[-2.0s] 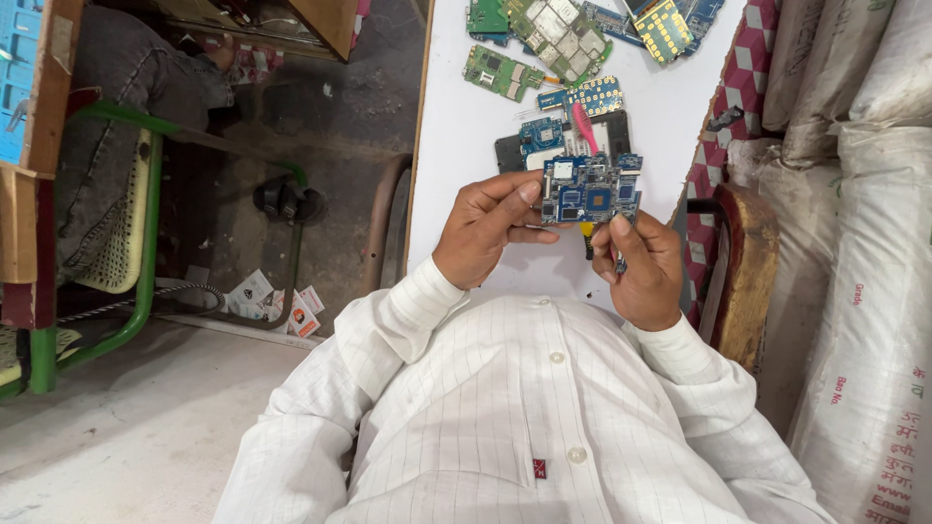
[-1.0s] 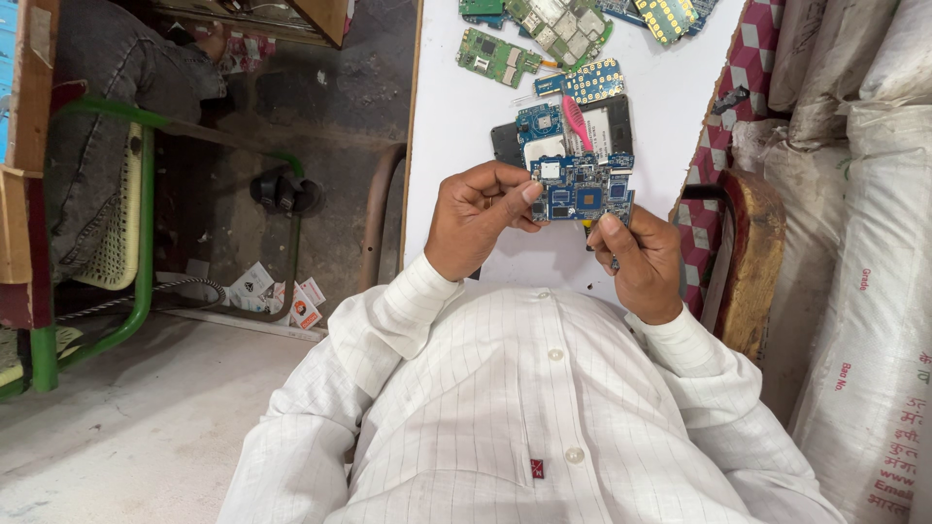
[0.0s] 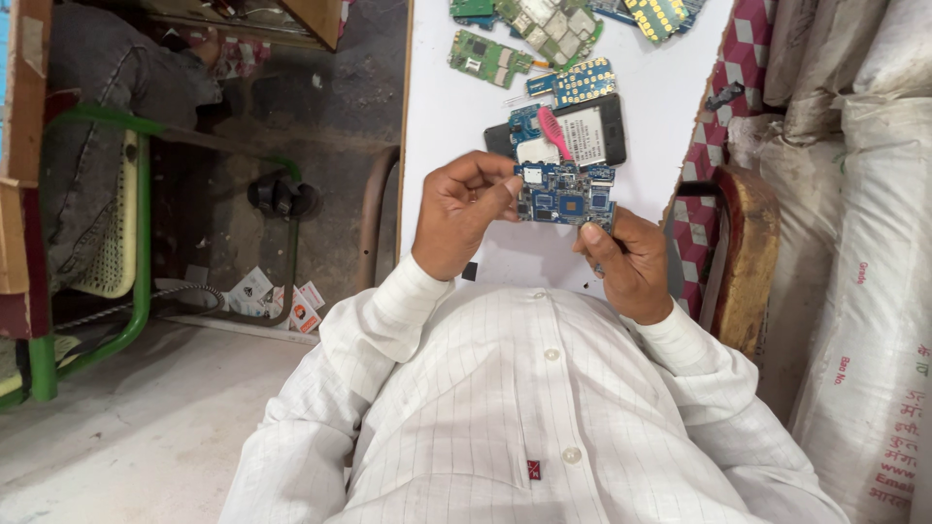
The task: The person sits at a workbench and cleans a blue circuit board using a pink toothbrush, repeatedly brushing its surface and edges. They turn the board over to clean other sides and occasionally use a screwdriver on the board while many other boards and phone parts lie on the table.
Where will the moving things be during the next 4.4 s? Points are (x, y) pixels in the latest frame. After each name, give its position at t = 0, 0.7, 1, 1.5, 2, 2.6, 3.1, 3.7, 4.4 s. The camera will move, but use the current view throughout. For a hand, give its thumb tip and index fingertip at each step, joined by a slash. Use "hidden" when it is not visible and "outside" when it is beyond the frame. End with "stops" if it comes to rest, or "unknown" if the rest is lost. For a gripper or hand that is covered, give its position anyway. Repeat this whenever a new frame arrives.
blue circuit board: (565, 195) (568, 220) (569, 224) (578, 211) (582, 211) (578, 217) (574, 236) (573, 250) (564, 243)
pink toothbrush: (562, 147) (535, 176) (534, 180) (556, 159) (563, 159) (560, 165) (631, 168) stops
left hand: (515, 184)/(517, 170) (569, 224)/(580, 198) (566, 227)/(579, 211) (527, 208)/(522, 165) (524, 217)/(541, 208) (528, 222)/(533, 218) (531, 245)/(533, 243) (529, 249)/(533, 246) (518, 241)/(521, 240)
right hand: (593, 228)/(580, 247) (583, 250)/(568, 265) (581, 255)/(567, 271) (617, 238)/(596, 269) (625, 237)/(605, 268) (614, 241)/(595, 268) (640, 227)/(619, 230) (616, 238)/(609, 244) (614, 239)/(607, 228)

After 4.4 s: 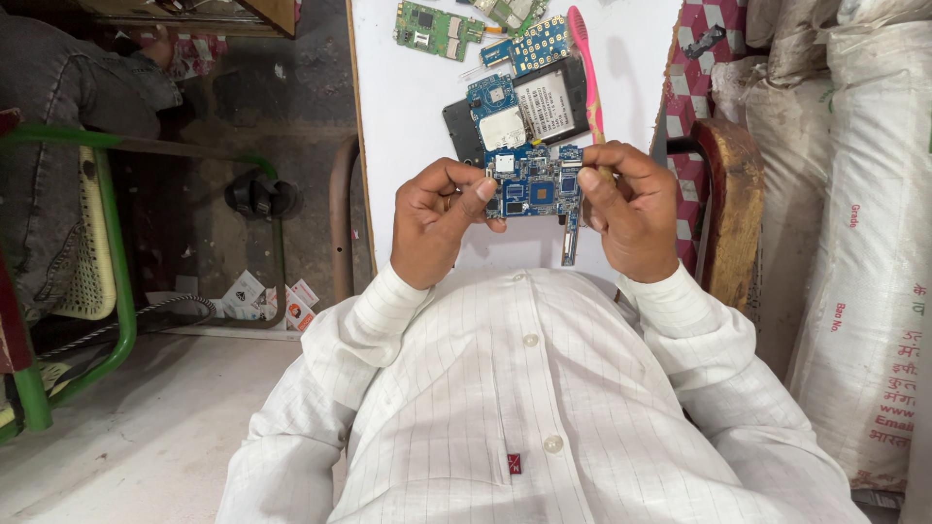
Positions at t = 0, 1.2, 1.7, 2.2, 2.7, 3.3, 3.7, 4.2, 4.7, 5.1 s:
blue circuit board: (536, 185) (528, 174) (533, 165) (538, 166) (536, 174) (541, 180) (540, 180) (538, 173) (529, 179) (535, 199)
pink toothbrush: (593, 105) (548, 104) (552, 101) (558, 96) (560, 105) (563, 113) (561, 113) (553, 99) (580, 108) (622, 96)
left hand: (488, 187)/(491, 187) (476, 179)/(482, 182) (466, 168)/(483, 151) (480, 171)/(488, 160) (476, 168)/(485, 166) (483, 180)/(484, 180) (482, 178)/(485, 180) (503, 193)/(500, 154) (525, 231)/(497, 139) (527, 246)/(510, 153)
right hand: (587, 175)/(580, 165) (567, 192)/(560, 198) (572, 185)/(570, 205) (581, 181)/(578, 204) (574, 188)/(581, 206) (579, 190)/(583, 205) (580, 190)/(582, 205) (581, 184)/(581, 204) (572, 187)/(570, 185) (573, 196)/(576, 160)

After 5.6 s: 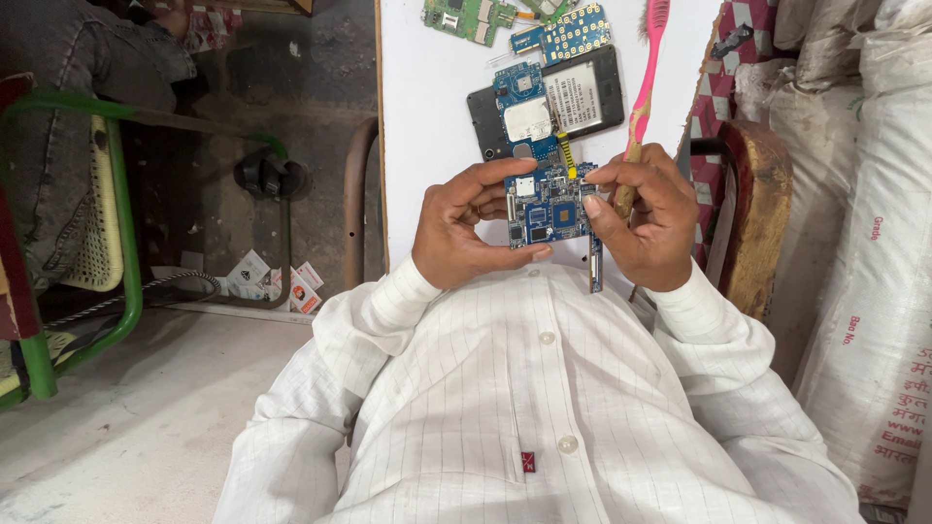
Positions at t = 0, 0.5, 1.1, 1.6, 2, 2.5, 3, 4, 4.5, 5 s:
blue circuit board: (555, 207) (523, 190) (498, 187) (545, 220) (537, 198) (542, 195) (536, 180) (513, 141) (483, 132) (447, 113)
pink toothbrush: (645, 93) (644, 99) (614, 178) (598, 191) (587, 195) (583, 227) (599, 171) (557, 205) (577, 167) (598, 163)
left hand: (543, 254)/(534, 161) (510, 232)/(498, 144) (476, 227)/(477, 122) (524, 263)/(541, 152) (529, 249)/(528, 136) (533, 251)/(526, 138) (537, 240)/(519, 128) (525, 206)/(470, 116) (512, 195)/(442, 111) (481, 174)/(396, 104)
right hand: (589, 199)/(596, 175) (640, 177)/(650, 126) (652, 207)/(648, 180) (626, 215)/(625, 189) (616, 221)/(613, 198) (615, 235)/(610, 214) (625, 201)/(626, 175) (586, 229)/(585, 201) (600, 204)/(604, 177) (623, 196)/(623, 171)

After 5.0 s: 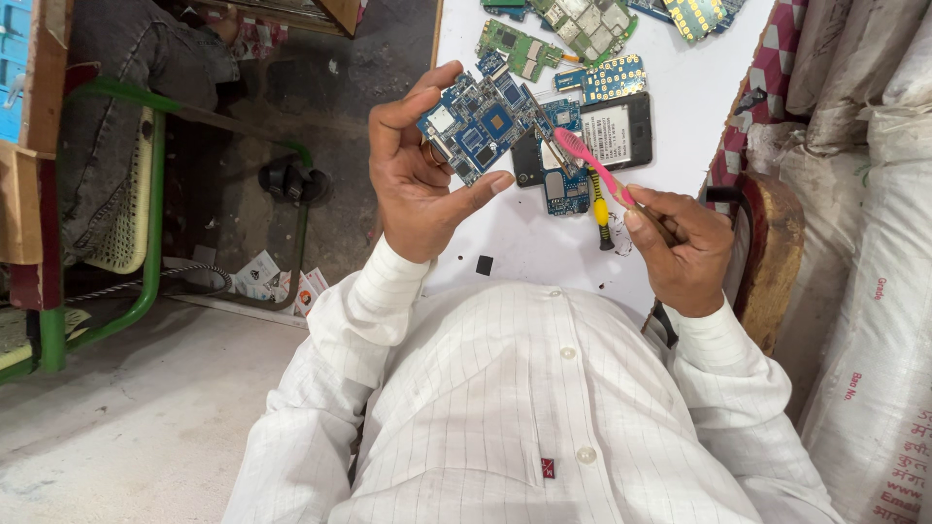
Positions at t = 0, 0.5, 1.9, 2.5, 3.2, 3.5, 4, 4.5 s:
blue circuit board: (484, 121) (518, 148) (545, 175) (513, 166) (538, 195) (544, 191) (510, 86) (515, 43)
pink toothbrush: (612, 183) (615, 182) (599, 188) (636, 177) (592, 195) (593, 198) (596, 154) (618, 141)
left hand: (507, 179)/(441, 108) (534, 205)/(480, 121) (547, 224)/(519, 129) (478, 190)/(502, 102) (513, 202)/(539, 129) (524, 205)/(533, 131) (503, 113)/(480, 31) (531, 90)/(482, 9)
right hand: (632, 216)/(634, 193) (634, 216)/(640, 192) (618, 220)/(623, 192) (655, 212)/(657, 188) (611, 232)/(618, 203) (613, 232)/(619, 206) (622, 189)/(619, 162) (638, 168)/(639, 137)

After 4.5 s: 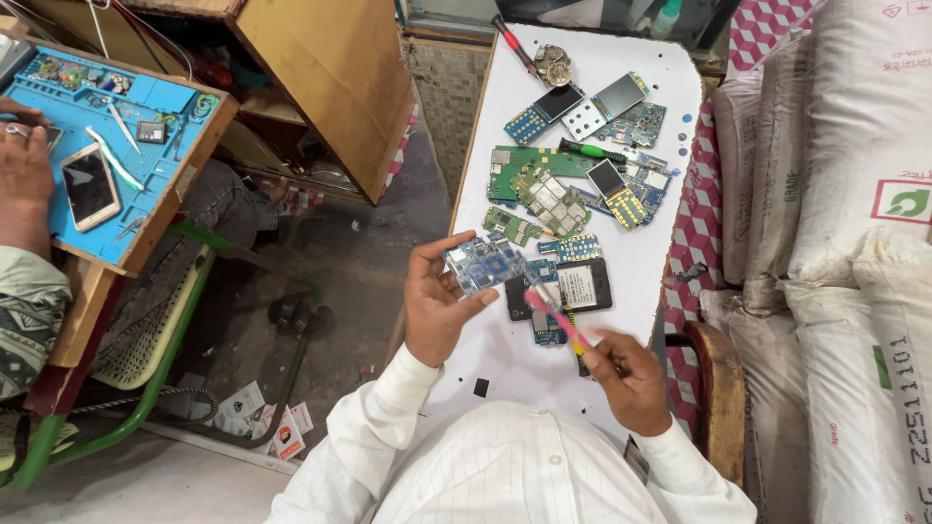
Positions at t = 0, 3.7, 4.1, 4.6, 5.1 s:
blue circuit board: (486, 263) (606, 309) (601, 313) (567, 286) (579, 292)
pink toothbrush: (571, 332) (615, 276) (604, 280) (663, 283) (591, 332)
left hand: (498, 297)/(463, 240) (465, 321)/(299, 252) (587, 355)/(564, 276) (571, 326)/(539, 259) (575, 327)/(549, 259)
right hand: (589, 355)/(588, 330) (651, 338)/(627, 342) (649, 343)/(626, 352) (664, 334)/(659, 316) (618, 349)/(614, 323)

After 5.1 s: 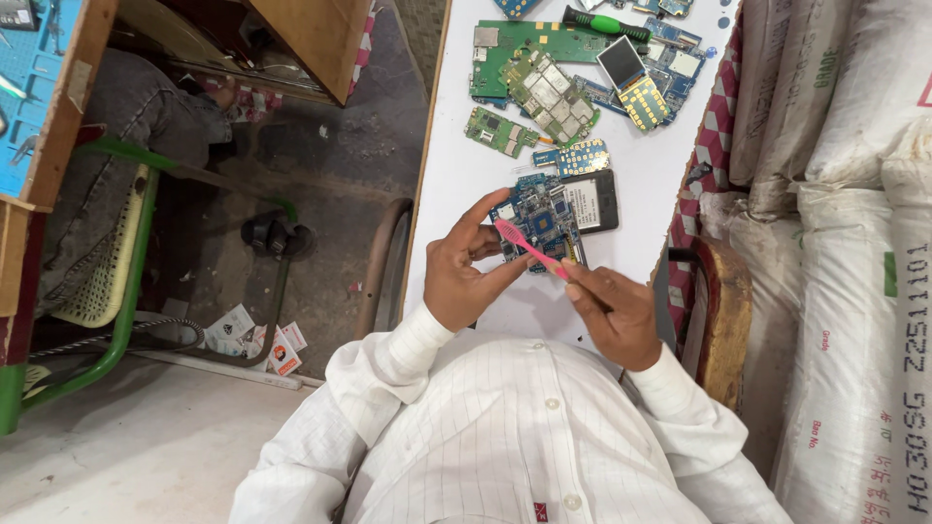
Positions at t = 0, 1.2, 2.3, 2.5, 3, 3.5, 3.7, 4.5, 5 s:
blue circuit board: (536, 223) (548, 240) (552, 239) (558, 244) (561, 242) (559, 246) (557, 247) (562, 243) (566, 239)
pink toothbrush: (550, 262) (583, 216) (586, 209) (580, 202) (585, 195) (585, 199) (583, 200) (583, 194) (580, 190)
left hand: (530, 261)/(502, 185) (537, 275)/(517, 201) (506, 240)/(513, 207) (507, 243)/(517, 215) (513, 246)/(521, 226) (508, 239)/(512, 235) (509, 240)/(511, 239) (516, 240)/(526, 211) (579, 273)/(584, 210)
right hand: (579, 279)/(575, 252) (596, 278)/(593, 285) (591, 277)/(594, 287) (591, 273)/(593, 288) (596, 267)/(594, 281) (593, 271)/(592, 283) (592, 274)/(592, 284) (602, 263)/(590, 280) (599, 253)/(586, 269)

